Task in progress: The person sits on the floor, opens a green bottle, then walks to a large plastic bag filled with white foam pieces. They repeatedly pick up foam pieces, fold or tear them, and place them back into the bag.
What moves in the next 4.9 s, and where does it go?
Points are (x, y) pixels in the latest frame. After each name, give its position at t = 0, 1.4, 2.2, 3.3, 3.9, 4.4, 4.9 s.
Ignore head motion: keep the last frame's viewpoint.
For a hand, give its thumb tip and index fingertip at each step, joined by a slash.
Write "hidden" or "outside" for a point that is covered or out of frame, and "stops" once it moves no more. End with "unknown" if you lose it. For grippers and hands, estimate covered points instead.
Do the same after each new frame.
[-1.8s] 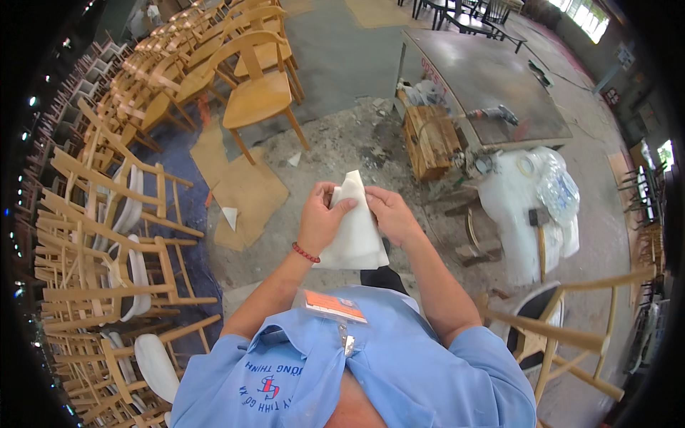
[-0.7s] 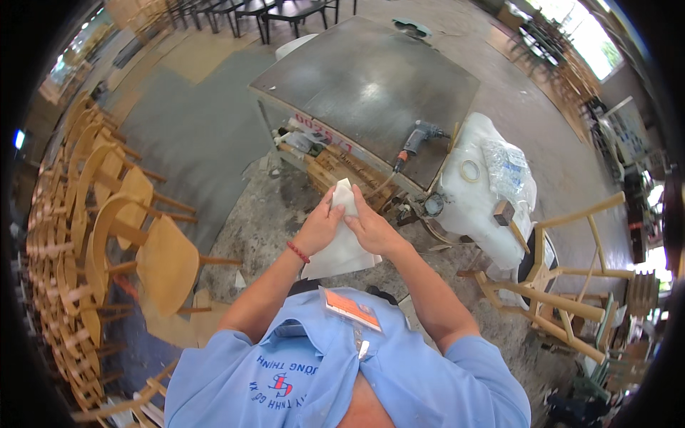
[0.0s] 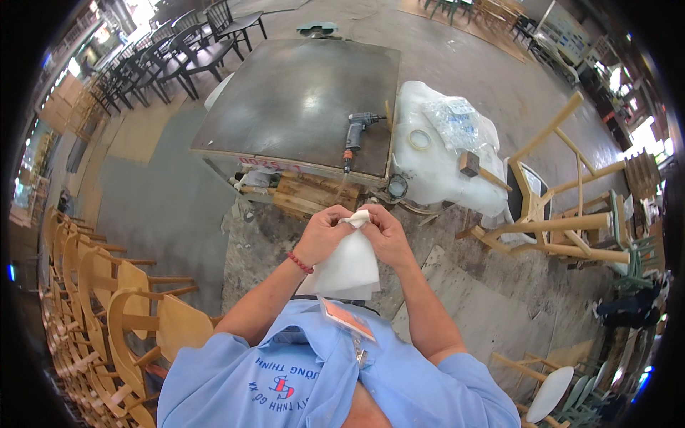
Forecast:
bunch of white foam sheets: (347, 260) (343, 281) (338, 291) (337, 292) (331, 293) (346, 277) (343, 267)
left hand: (354, 223)/(357, 220) (364, 248)/(368, 248) (358, 268)/(359, 260) (353, 275)/(360, 270) (354, 274)/(356, 274) (358, 254)/(362, 254) (352, 254)/(362, 239)
right hand: (362, 222)/(356, 214) (371, 255)/(371, 248) (368, 276)/(368, 264) (364, 278)/(366, 269) (359, 279)/(357, 275) (369, 258)/(364, 249) (363, 251)/(365, 240)

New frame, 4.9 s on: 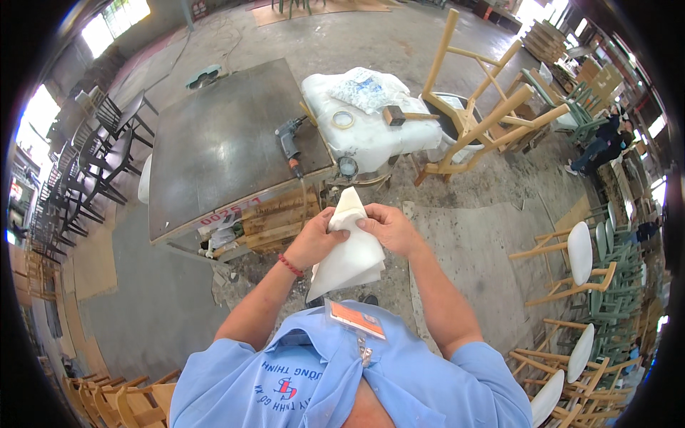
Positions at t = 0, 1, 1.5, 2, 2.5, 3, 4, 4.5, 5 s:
bunch of white foam sheets: (349, 248) (353, 256) (353, 263) (386, 257) (356, 248) (357, 247) (356, 263) (359, 261) (354, 253)
left hand: (349, 232)/(349, 217) (340, 235)/(343, 220) (337, 231)/(343, 216) (322, 210)/(325, 204) (342, 217)/(352, 212) (347, 218)/(352, 210) (335, 240)/(348, 233) (339, 240)/(349, 231) (336, 232)/(344, 226)
right hand: (357, 223)/(352, 216) (352, 235)/(353, 217) (363, 228)/(349, 225) (395, 222)/(387, 218) (362, 218)/(357, 211) (361, 218)/(359, 212) (360, 228)/(360, 228) (361, 228)/(361, 226) (355, 223)/(352, 218)

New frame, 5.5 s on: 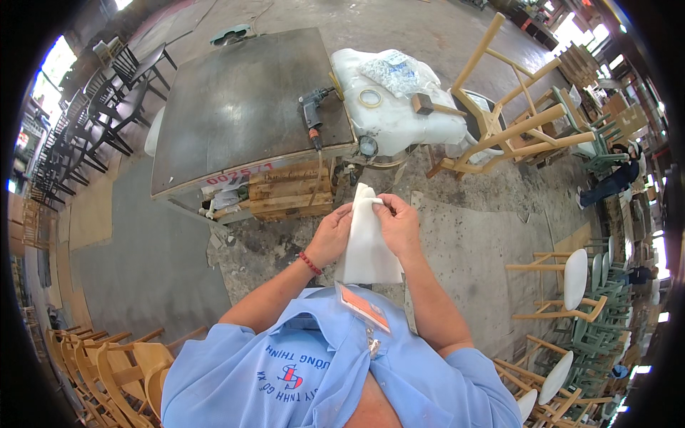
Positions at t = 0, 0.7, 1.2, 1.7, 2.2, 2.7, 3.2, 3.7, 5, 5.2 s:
bunch of white foam sheets: (368, 239) (359, 236) (358, 241) (358, 250) (359, 248) (361, 253) (362, 251) (364, 251) (367, 257) (366, 263)
left hand: (354, 212)/(364, 207) (354, 215)/(355, 200) (349, 209)/(355, 204) (342, 217)/(357, 221) (339, 216)/(351, 218) (343, 219)/(356, 221) (343, 215)/(354, 219) (346, 214)/(355, 218) (364, 226)/(366, 214) (364, 226)/(370, 218)
right hand: (375, 205)/(375, 199) (369, 225)/(373, 220) (373, 226)/(376, 223) (372, 233)/(375, 233) (371, 232)/(372, 233) (366, 234)/(367, 229) (370, 233)/(363, 226) (372, 231)/(364, 223) (373, 229)/(370, 217) (374, 230)/(369, 217)

